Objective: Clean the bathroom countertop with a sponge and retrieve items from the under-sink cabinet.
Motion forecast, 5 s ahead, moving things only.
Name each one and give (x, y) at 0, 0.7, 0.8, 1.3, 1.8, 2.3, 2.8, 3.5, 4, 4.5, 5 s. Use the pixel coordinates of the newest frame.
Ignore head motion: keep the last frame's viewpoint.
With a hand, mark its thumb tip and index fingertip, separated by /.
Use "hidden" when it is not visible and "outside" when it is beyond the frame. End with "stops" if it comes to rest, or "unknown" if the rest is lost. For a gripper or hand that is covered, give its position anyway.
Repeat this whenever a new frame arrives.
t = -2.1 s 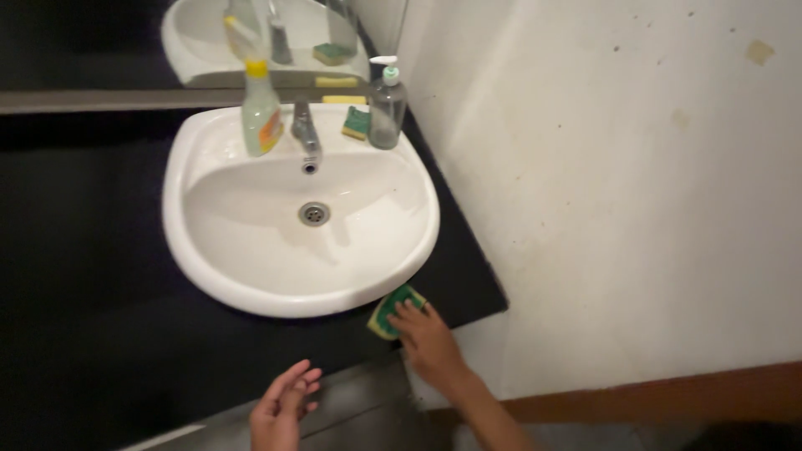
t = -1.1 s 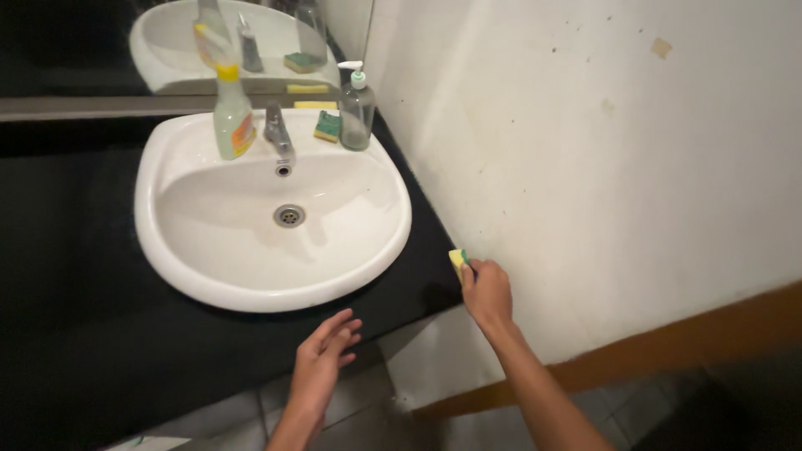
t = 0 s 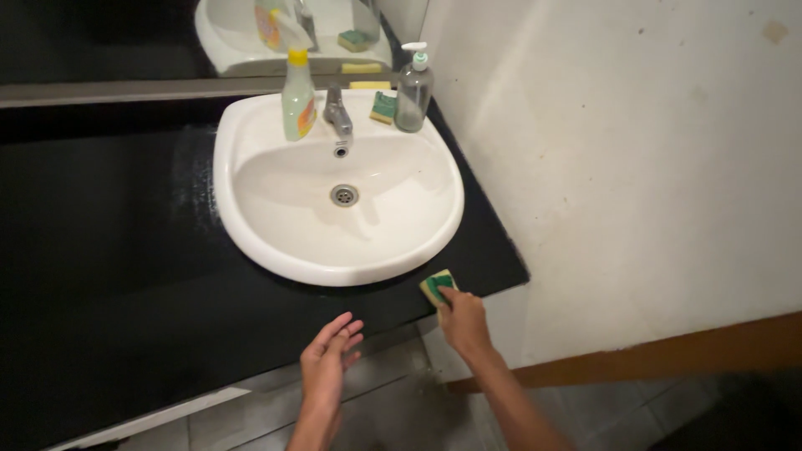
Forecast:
yellow and green sponge: (440, 292) (319, 315) (301, 317) (213, 310) (53, 390) outside outside (193, 233) (47, 323) outside outside
left hand: (343, 331)/(349, 316) (175, 354)/(191, 336) (148, 362)/(164, 339) (28, 386)/(56, 360) outside outside outside (27, 394)/(42, 376) outside outside outside
right hand: (441, 303)/(442, 285) (315, 328)/(319, 309) (298, 330)/(301, 311) (209, 325)/(217, 303) (48, 412)/(57, 384) outside (25, 385)/(12, 376) (192, 239)/(195, 229) (44, 336)/(54, 330) outside outside

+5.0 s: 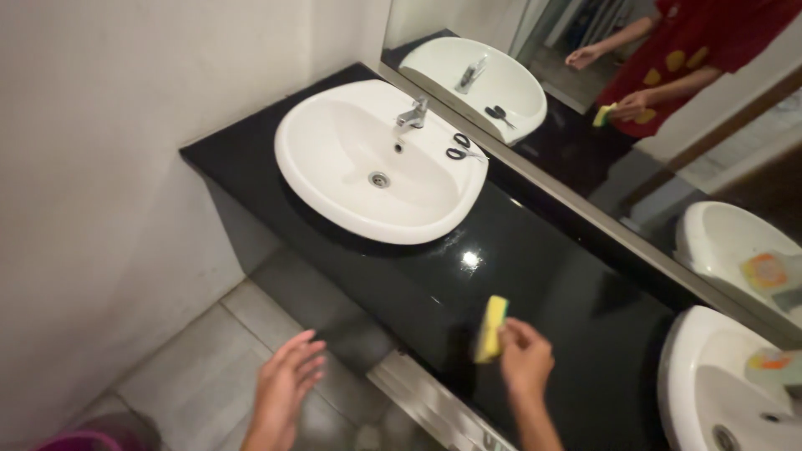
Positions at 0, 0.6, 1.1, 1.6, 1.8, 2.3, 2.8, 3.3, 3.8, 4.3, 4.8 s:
yellow and green sponge: (491, 328) (442, 275) (314, 249) (319, 281) (342, 281) (402, 307) (531, 288) (516, 214) (488, 190) (456, 240) (370, 237)
left hand: (299, 345)/(309, 333) (317, 290)/(325, 282) (218, 332)/(226, 321) (248, 306)/(261, 295) (298, 290)/(314, 285) (367, 314)/(375, 307) (397, 307)/(402, 304) (380, 281)/(383, 279) (382, 257)/(385, 254) (368, 268)/(375, 264) (275, 287)/(286, 279)
right hand: (502, 329)/(505, 320) (440, 280)/(441, 278) (316, 255)/(315, 255) (341, 284)/(331, 279) (364, 284)/(355, 278) (420, 314)/(408, 304) (535, 301)/(541, 294) (510, 219)/(512, 215) (491, 204)/(483, 192) (454, 253)/(445, 245) (363, 253)/(360, 242)

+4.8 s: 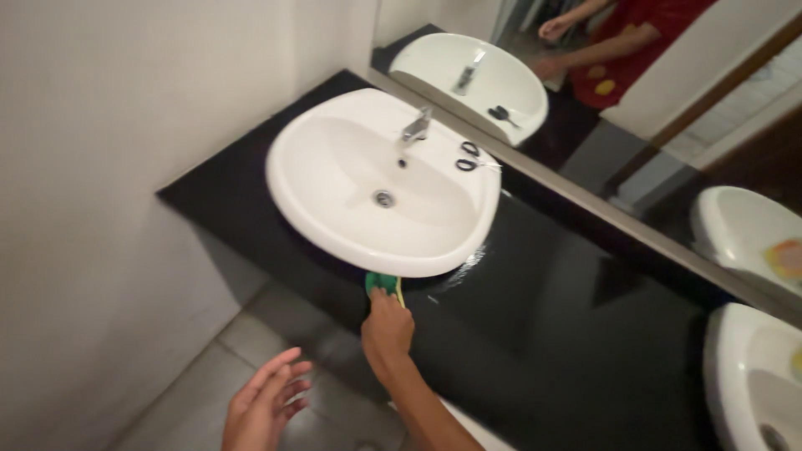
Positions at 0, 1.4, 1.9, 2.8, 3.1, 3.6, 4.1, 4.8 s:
yellow and green sponge: (383, 289) outside outside (625, 375) (571, 418) outside (551, 391) (510, 379)
left hand: (282, 369)/(294, 353) (536, 437)/(541, 426) outside (539, 419)/(542, 404) (488, 434)/(492, 419) (380, 434)/(386, 415) (389, 397)/(397, 377) (341, 390)/(351, 373)
right hand: (378, 309)/(373, 295) outside outside (630, 406)/(619, 378) outside/(560, 420) outside/(434, 441) (570, 413)/(564, 387) (510, 407)/(503, 380)

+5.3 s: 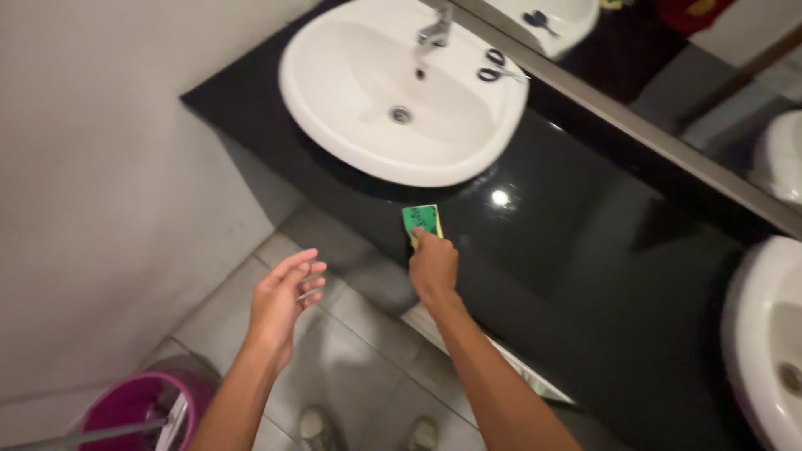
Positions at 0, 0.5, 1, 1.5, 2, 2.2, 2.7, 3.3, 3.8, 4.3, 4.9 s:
yellow and green sponge: (422, 225) (312, 257) (366, 274) (363, 263) (355, 274) (356, 267) (380, 291) (400, 307) (419, 310) (459, 325) (478, 366)
left hand: (302, 264)/(315, 251) (244, 284)/(258, 270) (338, 282)/(341, 260) (332, 264)/(333, 243) (334, 276)/(343, 255) (335, 278)/(328, 261) (333, 292)/(347, 292) (379, 319)/(379, 300) (377, 317)/(387, 309) (413, 325)/(422, 322) (440, 341)/(451, 344)
right hand: (423, 245)/(414, 227) (336, 266)/(329, 250) (406, 285)/(393, 265) (406, 289)/(393, 259) (403, 298)/(378, 282) (403, 292)/(387, 276) (418, 310)/(408, 300) (416, 319)/(416, 296) (461, 322)/(447, 310) (531, 344)/(499, 338) (509, 371)/(485, 358)

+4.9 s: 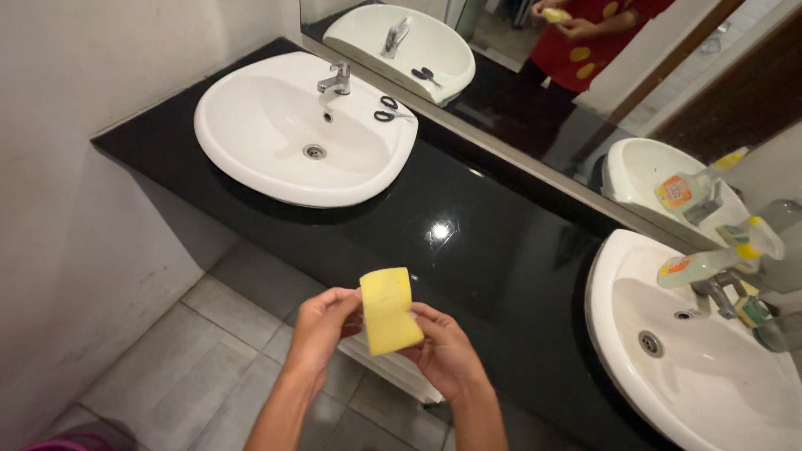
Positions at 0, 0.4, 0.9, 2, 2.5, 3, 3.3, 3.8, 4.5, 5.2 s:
yellow and green sponge: (390, 311) (457, 312) (435, 307) (256, 209) (202, 175) (176, 153) (156, 144) (129, 163) (259, 294) (313, 284)
left hand: (358, 295)/(368, 299) (333, 293)/(355, 301) (318, 302)/(338, 303) (129, 225)/(160, 227) (106, 182)/(135, 185) (112, 184)/(139, 186) (100, 199)/(127, 200) (76, 183)/(102, 185) (229, 304)/(228, 307) (288, 285)/(291, 281)
right hand: (412, 309)/(396, 305) (460, 317)/(466, 308) (429, 341)/(437, 308) (243, 236)/(249, 208) (191, 198)/(197, 174) (168, 175)/(171, 156) (173, 161)/(159, 151) (159, 154)/(149, 157) (272, 298)/(268, 283) (325, 300)/(323, 285)

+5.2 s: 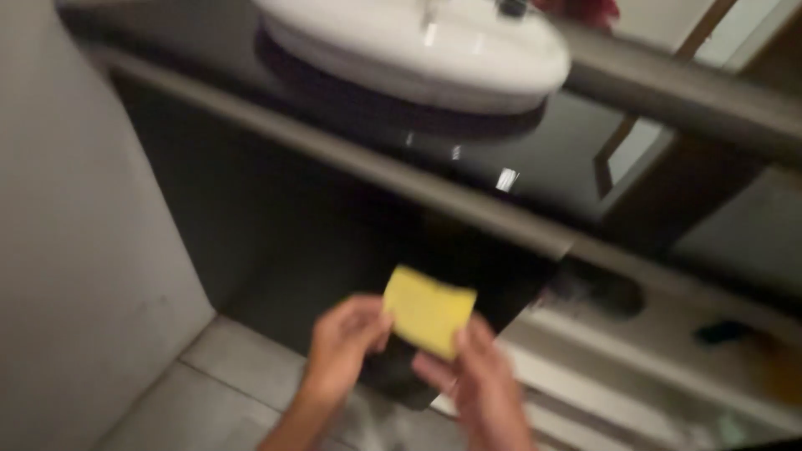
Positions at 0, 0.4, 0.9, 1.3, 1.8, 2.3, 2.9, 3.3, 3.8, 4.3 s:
yellow and green sponge: (429, 311) (439, 347) (461, 336) (463, 338) (387, 328) (371, 314) (373, 314) (290, 287) (250, 245) (230, 217)
left hand: (385, 318)/(387, 310) (366, 337)/(379, 321) (349, 329)/(365, 316) (325, 326)/(346, 313) (303, 294)/(312, 282) (282, 293)/(305, 282) (211, 279)/(233, 261) (189, 273)/(214, 254) (190, 276)/(214, 254) (177, 274)/(199, 249)
right hand: (465, 333)/(446, 311) (452, 376)/(456, 351) (444, 368)/(450, 349) (447, 357)/(453, 337) (400, 356)/(381, 338) (377, 344)/(361, 323) (384, 338)/(372, 323) (306, 307)/(289, 293) (268, 273)/(251, 254) (249, 247)/(229, 224)

